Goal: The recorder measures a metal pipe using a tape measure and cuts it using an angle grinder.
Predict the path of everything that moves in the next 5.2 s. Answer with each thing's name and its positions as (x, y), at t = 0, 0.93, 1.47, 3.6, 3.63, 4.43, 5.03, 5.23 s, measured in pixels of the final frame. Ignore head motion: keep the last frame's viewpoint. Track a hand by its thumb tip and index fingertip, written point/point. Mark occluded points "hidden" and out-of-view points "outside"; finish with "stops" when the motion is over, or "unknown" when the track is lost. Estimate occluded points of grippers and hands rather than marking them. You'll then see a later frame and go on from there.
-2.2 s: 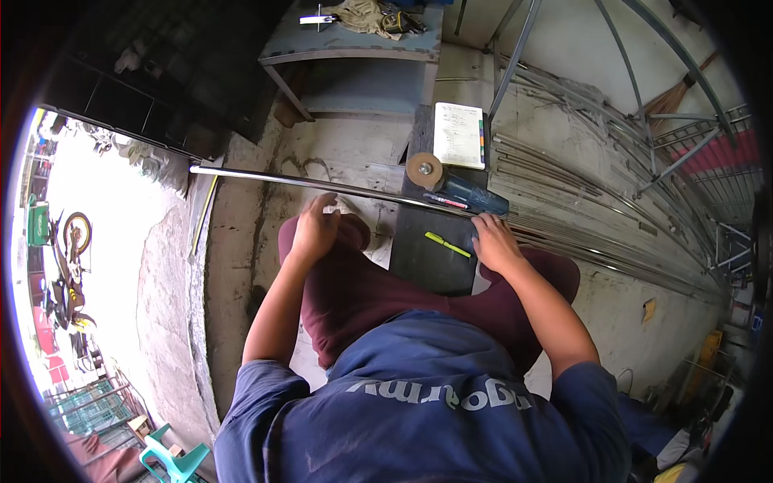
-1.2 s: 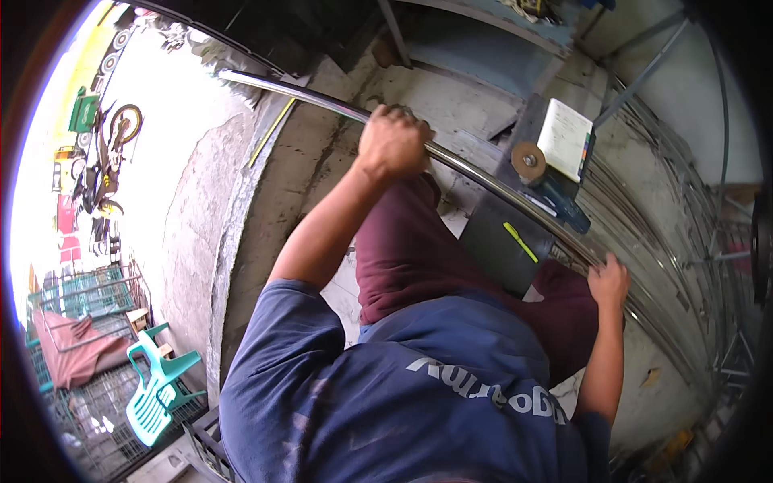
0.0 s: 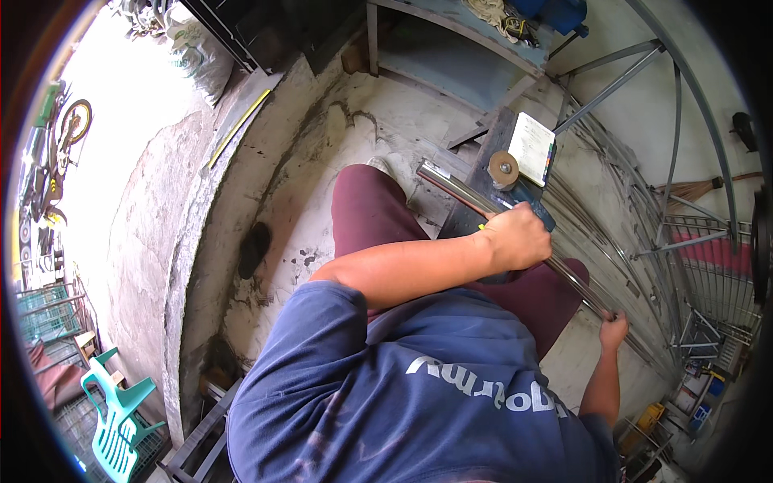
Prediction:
long shiny metal pipe: (550, 257) (546, 285) (549, 288) (435, 258) stops
yellow-green marker pen: (482, 227) (482, 227) hidden (471, 237) (471, 235) (531, 263) (567, 245) (570, 246)
left hand: (531, 247)/(526, 241) (369, 194)/(372, 183) (363, 178)/(346, 170) (335, 258)/(345, 239) (336, 257)/(349, 239) (543, 254)/(519, 274) (551, 245)/(527, 256) (557, 248)/(535, 255)
right hand: (604, 313)/(611, 313) (525, 284)/(531, 279) (470, 252)/(481, 250) (479, 242)/(482, 237) (480, 245)/(482, 239) (562, 266)/(559, 254) (610, 249)/(601, 238) (612, 251)/(599, 239)

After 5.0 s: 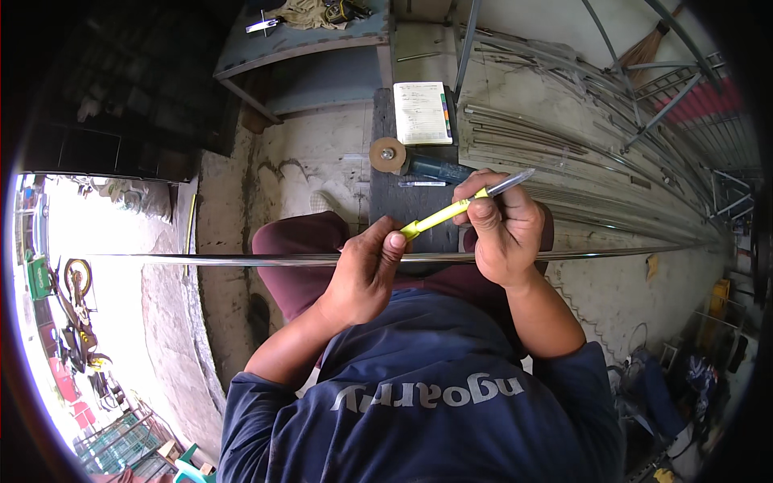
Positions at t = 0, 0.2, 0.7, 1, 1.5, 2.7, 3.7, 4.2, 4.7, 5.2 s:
yellow-green marker pen: (449, 211) (452, 211) (439, 191) (463, 224) (512, 208) (526, 245) (430, 247) (425, 272) (525, 243) (474, 241)
black and yellow tape measure: (336, 11) (336, 11) (336, 11) (336, 11) (336, 11) outside (400, 243) (404, 267) (352, 249) (287, 248)
left hand: (403, 232)/(401, 249) (411, 231)/(406, 246) (414, 213)/(411, 229) (430, 253)/(417, 244) (349, 234)/(340, 224) (339, 4)/outside (373, 253)/(368, 224) (330, 257)/(316, 247) (138, 244)/(147, 235) (168, 243)/(179, 238)
right hand: (471, 201)/(460, 190) (477, 200)/(464, 191) (452, 202)/(476, 161) (460, 208)/(465, 193) (507, 199)/(516, 190) (532, 232)/(533, 226) (384, 275)/(419, 217) (401, 291)/(428, 239) (506, 246)/(522, 232) (458, 238)/(475, 224)

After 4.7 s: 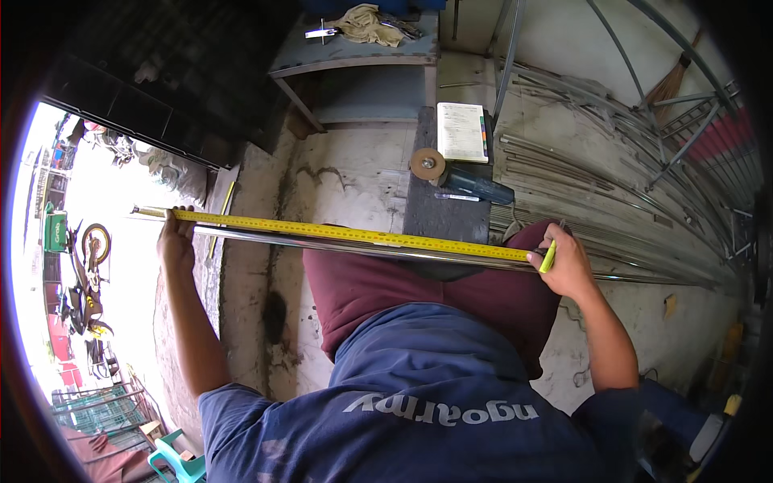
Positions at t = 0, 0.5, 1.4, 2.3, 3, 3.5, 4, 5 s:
long shiny metal pipe: (405, 255) (405, 255) (405, 255) (405, 255) (405, 255) (392, 252) (365, 258) (307, 251)
yellow-green marker pen: (550, 255) (502, 247) (482, 276) (481, 273) (504, 263) (509, 261) (461, 271) (416, 248)
black and yellow tape measure: (386, 239) (322, 230) (367, 254) (365, 252) (374, 235) (373, 229) (337, 245) (274, 225)
left hand: (170, 211)/(181, 206) (202, 214)/(213, 212) (184, 235)/(189, 235) (239, 245)/(242, 240) (263, 229)/(267, 224) (293, 249)/(295, 243) (286, 234)/(304, 241) (166, 214)/(176, 217)
right hand: (531, 257)/(547, 244) (486, 244)/(504, 230) (475, 266)/(491, 259) (473, 264)/(488, 256) (497, 254)/(511, 248) (499, 255)/(514, 248) (453, 260)/(467, 253) (414, 229)/(422, 225)

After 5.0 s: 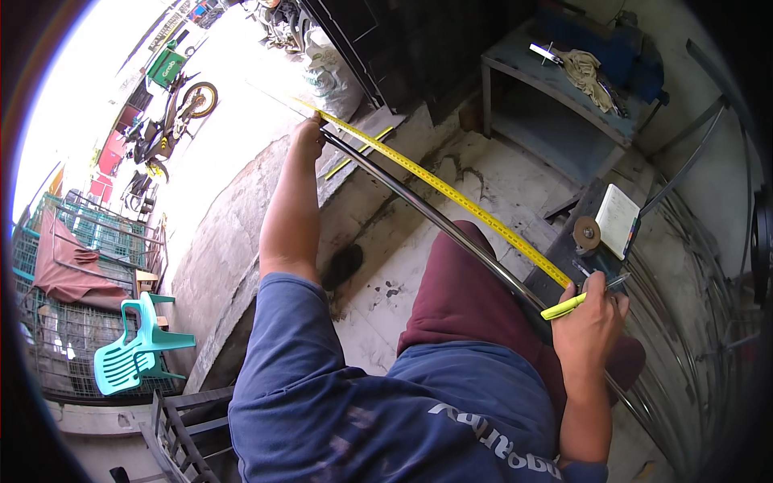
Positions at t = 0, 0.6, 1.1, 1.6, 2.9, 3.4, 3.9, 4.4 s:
long shiny metal pipe: (465, 242) (465, 238) (472, 240) (521, 276) (564, 329) (570, 334) (556, 321) (532, 301)
yellow-green marker pen: (568, 304) (573, 302) (567, 306) (589, 332) (637, 398) (638, 401) (641, 397) (641, 390)
black and yellow tape measure: (459, 199) (452, 191) (460, 203) (503, 247) (563, 315) (569, 321) (573, 314) (566, 298)
left hand: (317, 110)/(324, 119) (320, 111)/(325, 120) (327, 113)/(331, 122) (370, 155)/(373, 159) (504, 259)/(508, 260) (501, 261)/(502, 265) (441, 202)/(445, 205) (367, 139)/(377, 144)
right hand: (575, 287)/(586, 289) (580, 284)/(591, 287) (573, 293)/(585, 292) (592, 322)/(602, 323) (634, 391)/(644, 389) (634, 393)/(644, 392) (636, 389)/(646, 390) (638, 381)/(647, 380)

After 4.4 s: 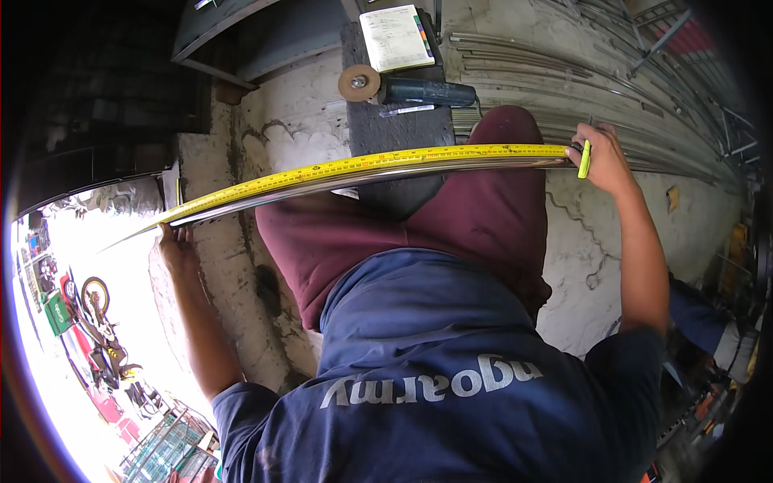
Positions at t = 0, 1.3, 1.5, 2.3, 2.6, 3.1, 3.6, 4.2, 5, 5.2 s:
long shiny metal pipe: (399, 171) (332, 180) (341, 182) (364, 184) (355, 185) (379, 175) (288, 192) (279, 191) (295, 175) (297, 179)
yellow-green marker pen: (585, 158) (606, 155) (589, 153) (559, 177) (553, 186) (579, 157) (599, 151) (600, 143) stops
black and yellow tape measure: (393, 158) (316, 172) (331, 171) (357, 172) (349, 175) (374, 163) (306, 169) (298, 164) (285, 166) (288, 169)
left hand: (162, 222)/(171, 214) (155, 220)/(160, 210) (173, 215)/(182, 204) (197, 207)/(213, 195) (199, 206)/(213, 195) (202, 203)/(215, 190) (358, 170)/(375, 163) (252, 183)/(275, 179) (163, 213)/(175, 209) (165, 217)/(177, 211)
right hand: (571, 152)/(581, 144) (590, 151)/(596, 137) (571, 152)/(583, 139) (548, 159)/(559, 151) (544, 166)/(555, 160) (560, 150)/(574, 139) (586, 149)/(592, 139) (587, 143)/(590, 130) stops

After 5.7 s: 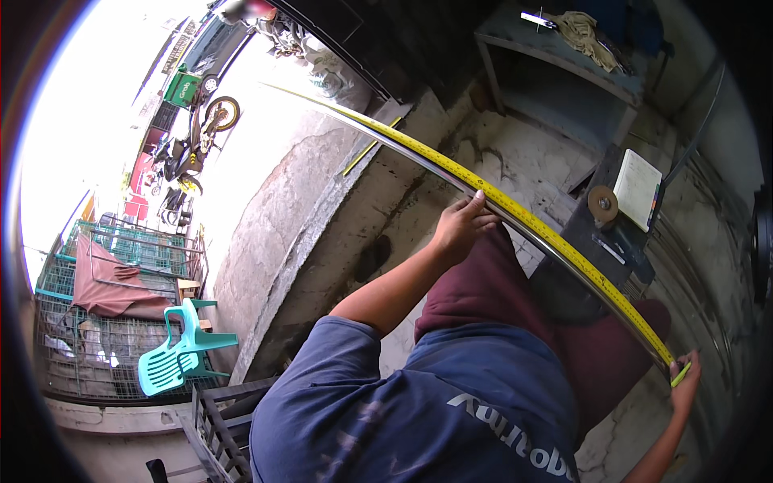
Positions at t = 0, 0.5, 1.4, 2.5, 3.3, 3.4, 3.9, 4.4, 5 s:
long shiny metal pipe: (507, 219) (516, 227) (513, 223) (525, 262) (549, 280) (546, 276) (531, 266) (528, 264) (518, 261)
yellow-green marker pen: (681, 373) (680, 375) (672, 360) (651, 354) (648, 361) (649, 362) (654, 357) stops
black and yellow tape measure: (513, 209) (522, 216) (519, 212) (539, 251) (560, 269) (556, 265) (545, 254) (542, 252) (536, 252)
left hand: (478, 191)/(489, 201) (556, 248)/(566, 263) (384, 139)/(401, 150) (346, 133)/(364, 136) (439, 179)/(454, 174) (441, 179)/(453, 172) (347, 119)/(360, 121) (334, 115)/(344, 115) (326, 121)/(334, 122)
right hand: (675, 366)/(684, 361) (675, 368)/(683, 365) (664, 349)/(675, 349) (645, 345)/(656, 346) stops

